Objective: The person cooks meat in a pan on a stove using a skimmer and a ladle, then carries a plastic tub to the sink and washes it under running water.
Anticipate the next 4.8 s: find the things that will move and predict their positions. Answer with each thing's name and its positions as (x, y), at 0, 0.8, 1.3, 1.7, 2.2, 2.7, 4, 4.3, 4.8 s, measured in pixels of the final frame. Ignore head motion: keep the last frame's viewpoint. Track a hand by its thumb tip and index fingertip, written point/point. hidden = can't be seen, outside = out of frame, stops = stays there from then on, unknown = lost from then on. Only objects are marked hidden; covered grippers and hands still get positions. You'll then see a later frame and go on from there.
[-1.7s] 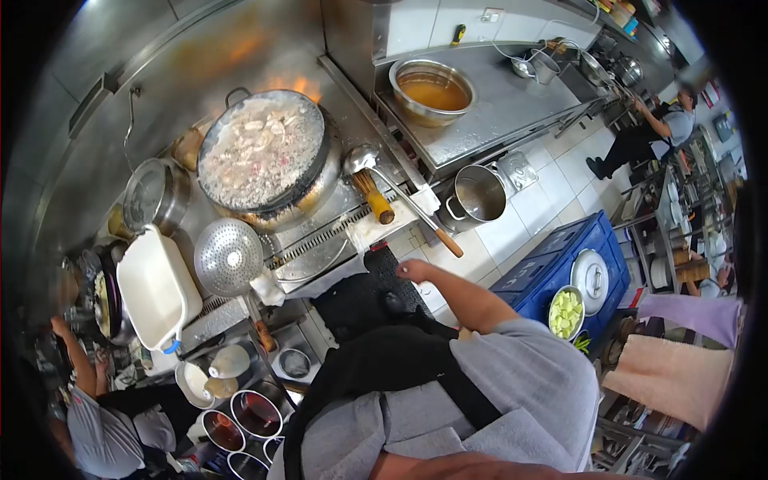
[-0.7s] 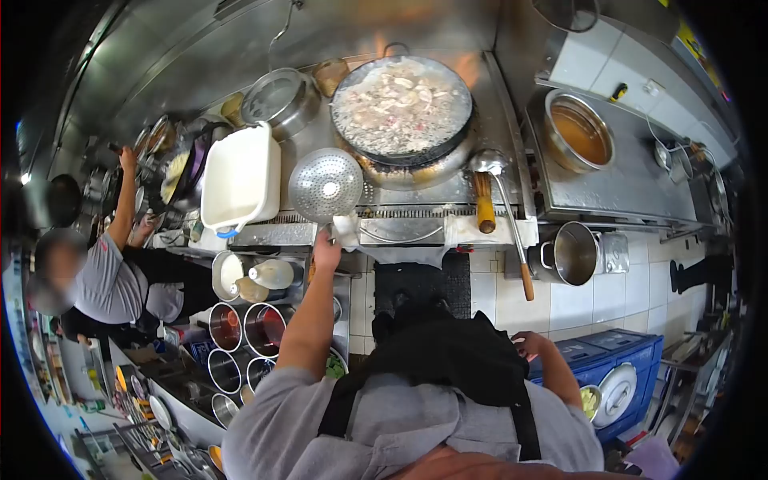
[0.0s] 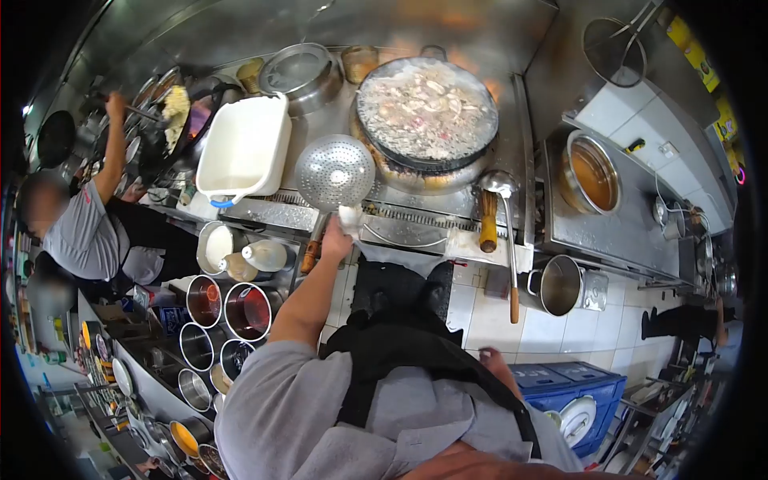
left hand: (348, 236)/(337, 216) (333, 370)/(331, 371) (345, 226)/(339, 218) (357, 217)/(341, 199) (360, 234)/(340, 208) (328, 334)/(311, 317) (349, 262)/(350, 240) (371, 279)/(372, 262) (487, 293)/(489, 283)
right hand: (478, 358)/(478, 354) (468, 323)/(459, 319) (482, 314)/(481, 306) (461, 372)/(463, 369) (476, 304)/(472, 296) (516, 283)/(490, 254) (536, 443)/(557, 420) (483, 401)/(482, 400) (474, 427)/(475, 428)

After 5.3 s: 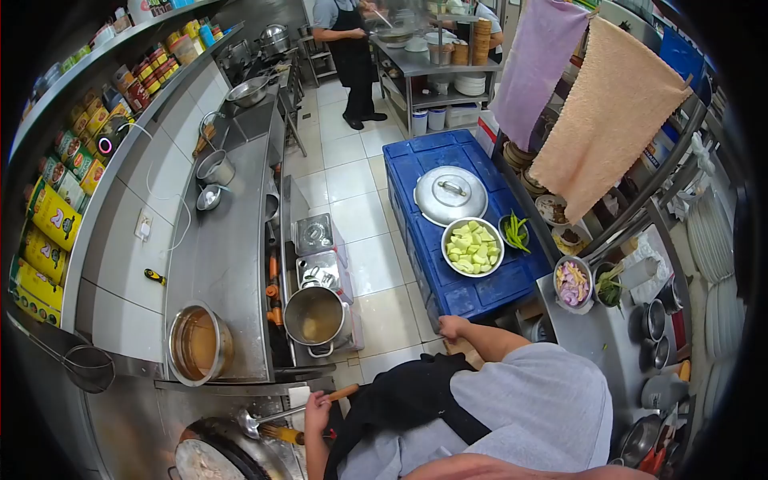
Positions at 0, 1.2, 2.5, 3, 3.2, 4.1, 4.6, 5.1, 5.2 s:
left hand: (329, 402)/(322, 393) (331, 338)/(323, 332) outside outside outside outside stops
right hand: (444, 331)/(444, 328) (426, 276)/(428, 275) (354, 360)/(353, 361) (357, 373)/(355, 374) (343, 378)/(340, 376) outside outside outside outside

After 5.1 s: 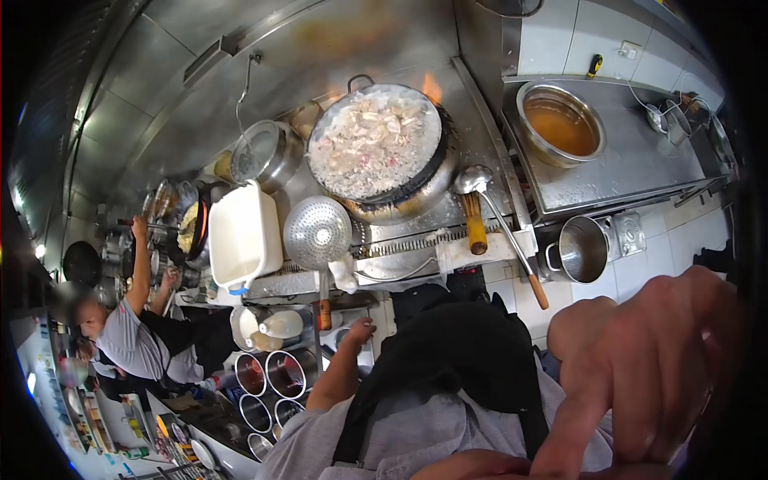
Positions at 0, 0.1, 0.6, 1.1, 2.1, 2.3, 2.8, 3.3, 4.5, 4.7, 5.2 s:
left hand: (375, 329)/(372, 321) (377, 328)/(373, 321) (381, 325)/(377, 317) (401, 313)/(399, 305) (552, 361)/(568, 352) (597, 364)/(606, 359) (675, 343)/(675, 346) (711, 272)/(711, 273) (689, 201)/(688, 203) (707, 169)/(706, 171) (701, 197)/(698, 195)

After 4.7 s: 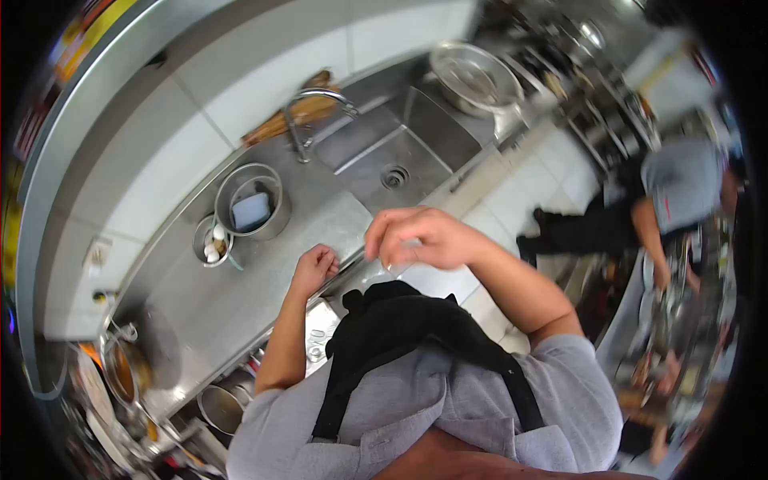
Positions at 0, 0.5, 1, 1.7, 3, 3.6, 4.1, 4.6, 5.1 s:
left hand: (333, 253)/(333, 257) (353, 293)/(348, 291) (396, 323)/(394, 327) (352, 150)/(357, 157) (379, 163)/(382, 168) (372, 157)/(363, 158) (380, 156)/(368, 155) (368, 154)/(362, 163) (357, 144)/(357, 150)
right hand: (391, 263)/(393, 265) (329, 148)/(324, 144) (340, 157)/(328, 150) (367, 155)/(364, 154) (358, 164)/(353, 164) (376, 163)/(374, 165) (381, 169)/(377, 168) (361, 156)/(358, 155) (368, 143)/(361, 147)

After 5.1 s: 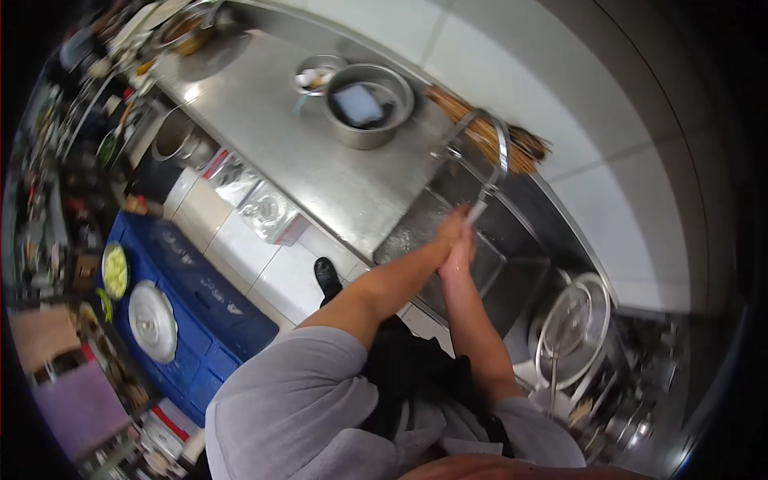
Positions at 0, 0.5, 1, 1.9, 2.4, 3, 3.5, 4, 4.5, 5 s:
white towel: hidden hidden hidden (145, 89) (145, 89) (145, 89) (145, 89) (145, 89) (145, 89) (121, 97)
left hand: (466, 209)/(461, 211) (450, 194)/(455, 206) (244, 311)/(240, 302) (188, 332)/(189, 331) (160, 312)/(162, 311) (140, 287)/(143, 287) (96, 204)/(100, 205) (84, 147)/(87, 146) (81, 132)/(85, 131) (99, 90)/(104, 86)
right hand: (468, 222)/(462, 215) (448, 198)/(449, 196) (446, 176)/(447, 178) (386, 202)/(385, 204) (150, 205)/(153, 206) (114, 172)/(116, 174) (95, 129)/(96, 131) (118, 109)/(125, 105) (119, 87)/(118, 93) (84, 98)/(84, 101)

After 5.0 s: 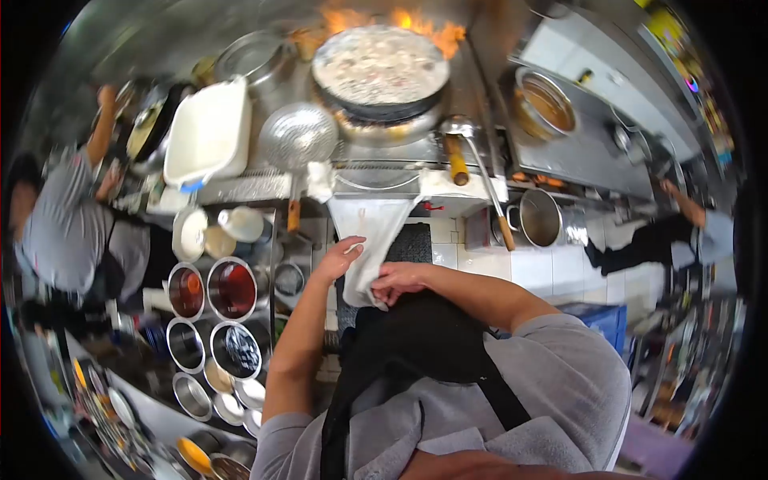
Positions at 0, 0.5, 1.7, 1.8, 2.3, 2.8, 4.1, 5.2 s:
perforated metal skimmer with wooden handle: (298, 148) (298, 148) (299, 146) (296, 142) (292, 61) (339, 50) (333, 48) (344, 34)
long metal ladle with wooden handle: (485, 178) (485, 178) (475, 165) (475, 154) (453, 66) (398, 73) (434, 80) (451, 76)
white towel: (370, 242) (368, 231) (368, 185) (368, 185) hidden hidden hidden hidden
left hand: (361, 250)/(361, 237) (351, 200)/(372, 202) (297, 188)/(302, 191) (294, 186)/(299, 186) (287, 116)/(282, 109) (341, 81)/(330, 71) (356, 85)/(347, 71) (372, 83)/(347, 59)
right hand: (371, 284)/(372, 291) (371, 209)/(367, 221) (481, 229)/(485, 222) (477, 225)/(480, 218) (452, 102)/(454, 92) (392, 91)/(401, 75) (447, 112)/(449, 89) (485, 137)/(477, 105)

